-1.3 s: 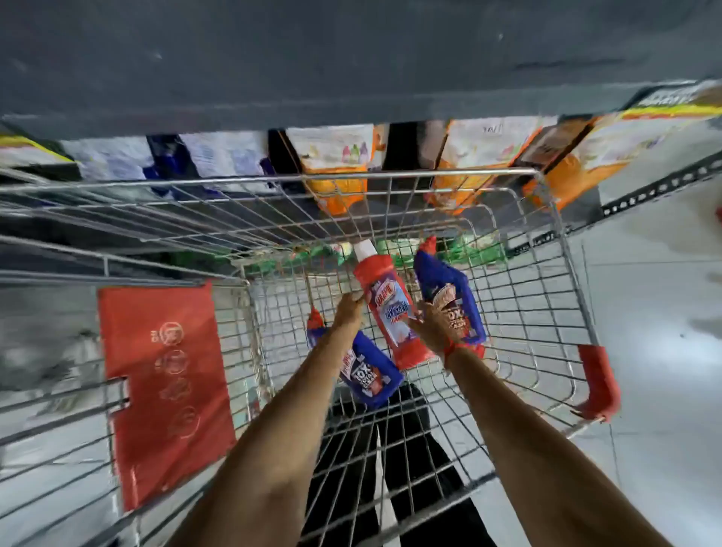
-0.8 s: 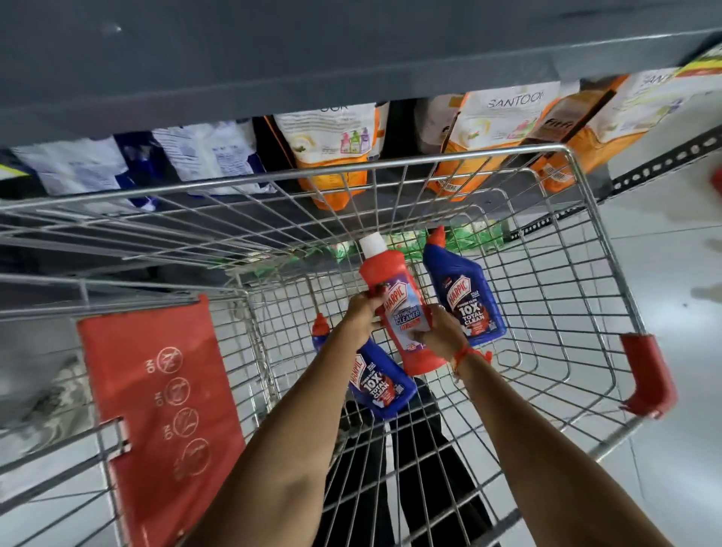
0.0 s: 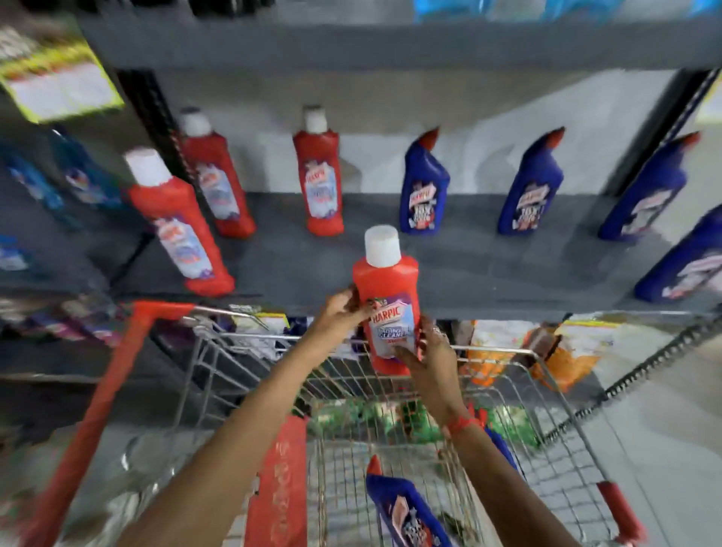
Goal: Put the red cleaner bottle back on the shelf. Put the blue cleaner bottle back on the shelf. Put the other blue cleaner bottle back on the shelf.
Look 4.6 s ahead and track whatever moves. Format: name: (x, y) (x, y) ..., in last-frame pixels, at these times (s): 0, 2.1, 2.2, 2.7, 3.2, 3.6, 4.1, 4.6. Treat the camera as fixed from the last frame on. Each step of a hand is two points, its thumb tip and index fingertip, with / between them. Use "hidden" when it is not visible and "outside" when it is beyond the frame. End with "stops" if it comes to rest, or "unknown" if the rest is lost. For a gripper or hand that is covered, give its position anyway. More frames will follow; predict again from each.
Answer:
red Harpic cleaner bottle: (388, 306) hidden hidden (321, 224) stops
blue Harpic cleaner bottle: (404, 513) (400, 508) (397, 489) (425, 355) (438, 240) (434, 227) stops
blue Harpic cleaner bottle: (498, 443) (498, 443) (498, 443) (498, 443) (498, 443) (498, 443) (498, 443) (484, 451)
left hand: (373, 312)/(375, 294) (385, 472)/(388, 478) (387, 461)/(388, 461) (422, 337)/(418, 332) (433, 225)/(428, 219) (432, 216)/(420, 209) (428, 365)/(424, 366) (476, 439)/(480, 445)
right hand: (398, 353)/(403, 324) (405, 513)/(413, 503) (398, 500)/(409, 486) (427, 378)/(438, 355) (439, 264)/(455, 241) (436, 252)/(450, 232) (502, 421)/(495, 398) (504, 482)/(506, 472)

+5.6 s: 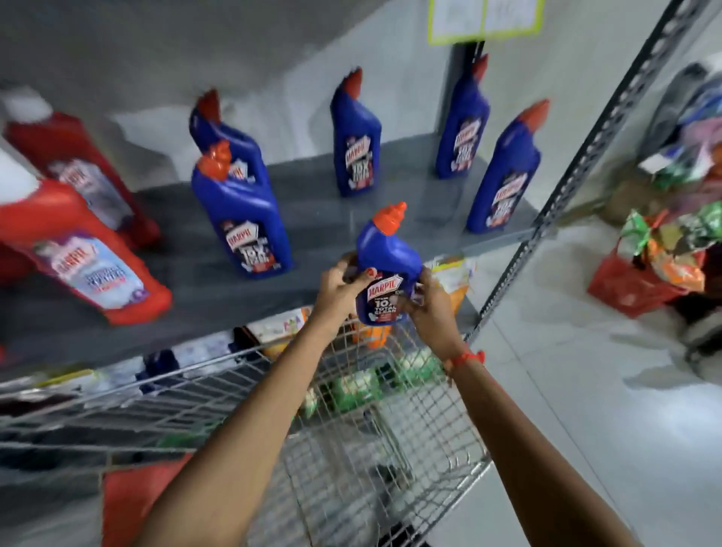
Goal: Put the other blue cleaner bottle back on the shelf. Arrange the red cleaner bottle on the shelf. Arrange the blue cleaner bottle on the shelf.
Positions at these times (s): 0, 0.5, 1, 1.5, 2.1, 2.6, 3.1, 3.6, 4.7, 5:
red Harpic cleaner bottle: (73, 248) (73, 248) (73, 248) (73, 248) (70, 261) stops
blue Harpic cleaner bottle: (240, 220) (240, 220) (240, 220) (240, 220) (240, 220) (240, 220) (246, 223) (249, 227) (248, 236) (248, 236)
blue Harpic cleaner bottle: (386, 271) (387, 202) (387, 199) stops
left hand: (369, 276)/(366, 258) (379, 200)/(369, 188) (324, 271)/(322, 271) (60, 302)/(38, 298) (73, 300)/(73, 295) (41, 312)/(47, 311) (187, 233)/(194, 231) (223, 233)/(224, 228) (326, 237)/(326, 253) (377, 197)/(369, 198)
right hand: (396, 304)/(402, 265) (401, 229)/(407, 196) (386, 274)/(397, 256) (149, 312)/(161, 273) (108, 316)/(127, 277) (162, 308)/(169, 271) (268, 256)/(277, 228) (276, 254)/(279, 234) (401, 242)/(409, 224) (407, 220)/(416, 195)

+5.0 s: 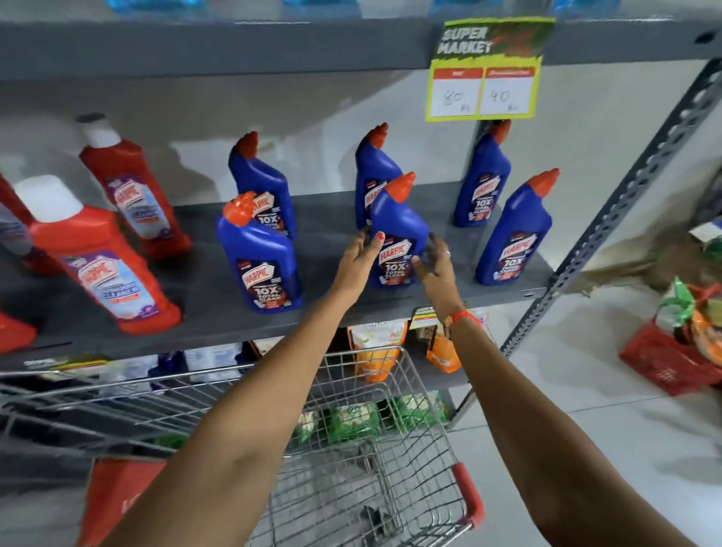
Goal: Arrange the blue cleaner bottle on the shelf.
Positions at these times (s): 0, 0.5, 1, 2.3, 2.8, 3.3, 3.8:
left hand: (384, 235)/(379, 234) (387, 243)/(385, 236) (388, 245)/(387, 243) (222, 278)/(228, 271) (214, 261)/(256, 256) (66, 329)/(96, 321) (34, 291)/(99, 275)
right hand: (415, 260)/(427, 237) (419, 268)/(422, 250) (424, 267)/(429, 251) (307, 291)/(315, 272) (287, 265)/(289, 265) (232, 334)/(223, 315) (131, 281)/(149, 276)

